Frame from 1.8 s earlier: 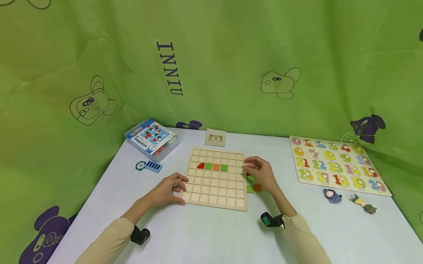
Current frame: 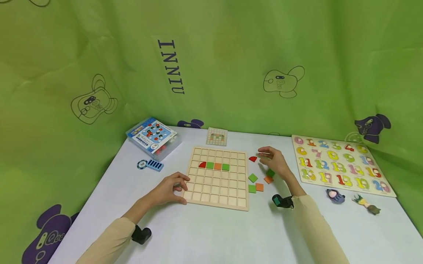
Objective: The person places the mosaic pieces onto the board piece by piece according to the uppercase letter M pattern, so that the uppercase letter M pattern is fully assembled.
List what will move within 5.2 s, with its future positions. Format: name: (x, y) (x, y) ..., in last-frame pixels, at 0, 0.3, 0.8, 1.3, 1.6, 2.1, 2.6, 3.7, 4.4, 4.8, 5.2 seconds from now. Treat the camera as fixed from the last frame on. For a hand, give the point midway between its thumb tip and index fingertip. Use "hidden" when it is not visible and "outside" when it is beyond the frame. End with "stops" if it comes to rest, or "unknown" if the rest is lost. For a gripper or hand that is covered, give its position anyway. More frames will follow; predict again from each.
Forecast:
red quarter-circle tile: (253, 159) (252, 163) (251, 163) (250, 163) (251, 162) (249, 162) (251, 162) (252, 156) (249, 159) (243, 160) (237, 163)
right hand: (259, 157) (257, 159) (253, 164) (253, 163) (253, 162) (250, 163) (253, 163) (253, 158) (251, 161) (244, 162) (238, 165)

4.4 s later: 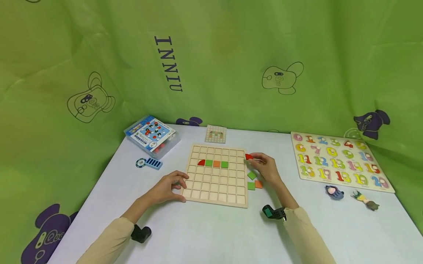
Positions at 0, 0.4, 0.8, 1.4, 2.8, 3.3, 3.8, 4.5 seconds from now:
red quarter-circle tile: (249, 157) (242, 158) (236, 161) (233, 165) stops
right hand: (250, 159) (243, 160) (237, 162) (233, 167) (264, 162) (275, 169) (274, 172) (274, 168)

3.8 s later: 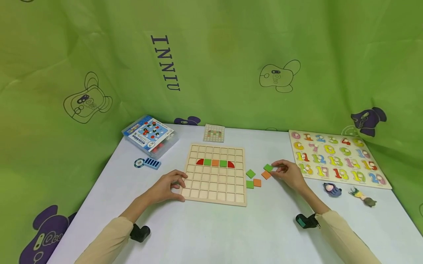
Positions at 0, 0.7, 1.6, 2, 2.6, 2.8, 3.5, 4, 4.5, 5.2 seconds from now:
green square tile: (268, 168) (267, 165) (265, 160) (254, 165) (236, 167) (230, 167) (211, 168) (204, 169) (200, 168) (198, 168)
right hand: (273, 170) (272, 166) (269, 163) (258, 167) (238, 169) (233, 170) (213, 169) (206, 169) (203, 169) (202, 171)

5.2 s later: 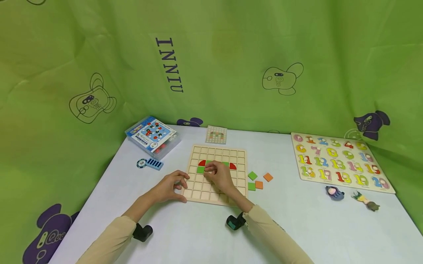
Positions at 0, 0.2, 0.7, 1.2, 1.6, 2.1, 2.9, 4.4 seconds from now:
orange square tile: (268, 177) (268, 177) (268, 177) (268, 177) (268, 177) (270, 176) (255, 176) (212, 177)
right hand: (204, 172) (207, 170) (239, 172) (271, 176) (272, 180) (274, 178) (258, 178) (215, 177)

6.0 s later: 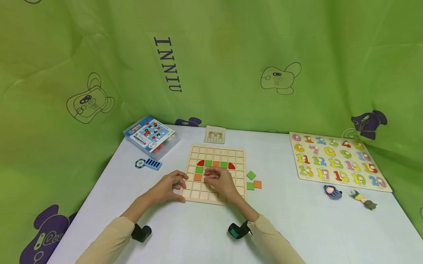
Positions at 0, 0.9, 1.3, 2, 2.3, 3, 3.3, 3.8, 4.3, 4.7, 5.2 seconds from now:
green square tile: (251, 175) (251, 175) (251, 175) (262, 166) (262, 165) (263, 167) (260, 167) (248, 168) (236, 169) (224, 171) (220, 171)
right hand: (204, 177) (250, 172) (249, 176) (266, 167) (266, 167) (268, 168) (265, 168) (252, 168) (239, 170) (228, 171) (222, 172)

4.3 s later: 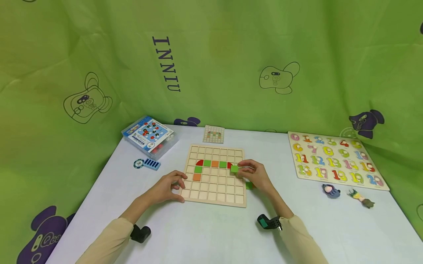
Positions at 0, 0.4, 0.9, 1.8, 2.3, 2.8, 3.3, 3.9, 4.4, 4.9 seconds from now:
green square tile: (235, 169) (223, 171) (219, 171) (214, 171) stops
green square tile: (250, 186) (250, 186) (250, 186) (250, 186) (250, 186) (250, 186) (250, 185) (253, 198) (254, 198) (252, 192)
right hand: (238, 170) (227, 171) (221, 172) (220, 172) (243, 175) (258, 184) (248, 186) (255, 200) (257, 201) (256, 194)

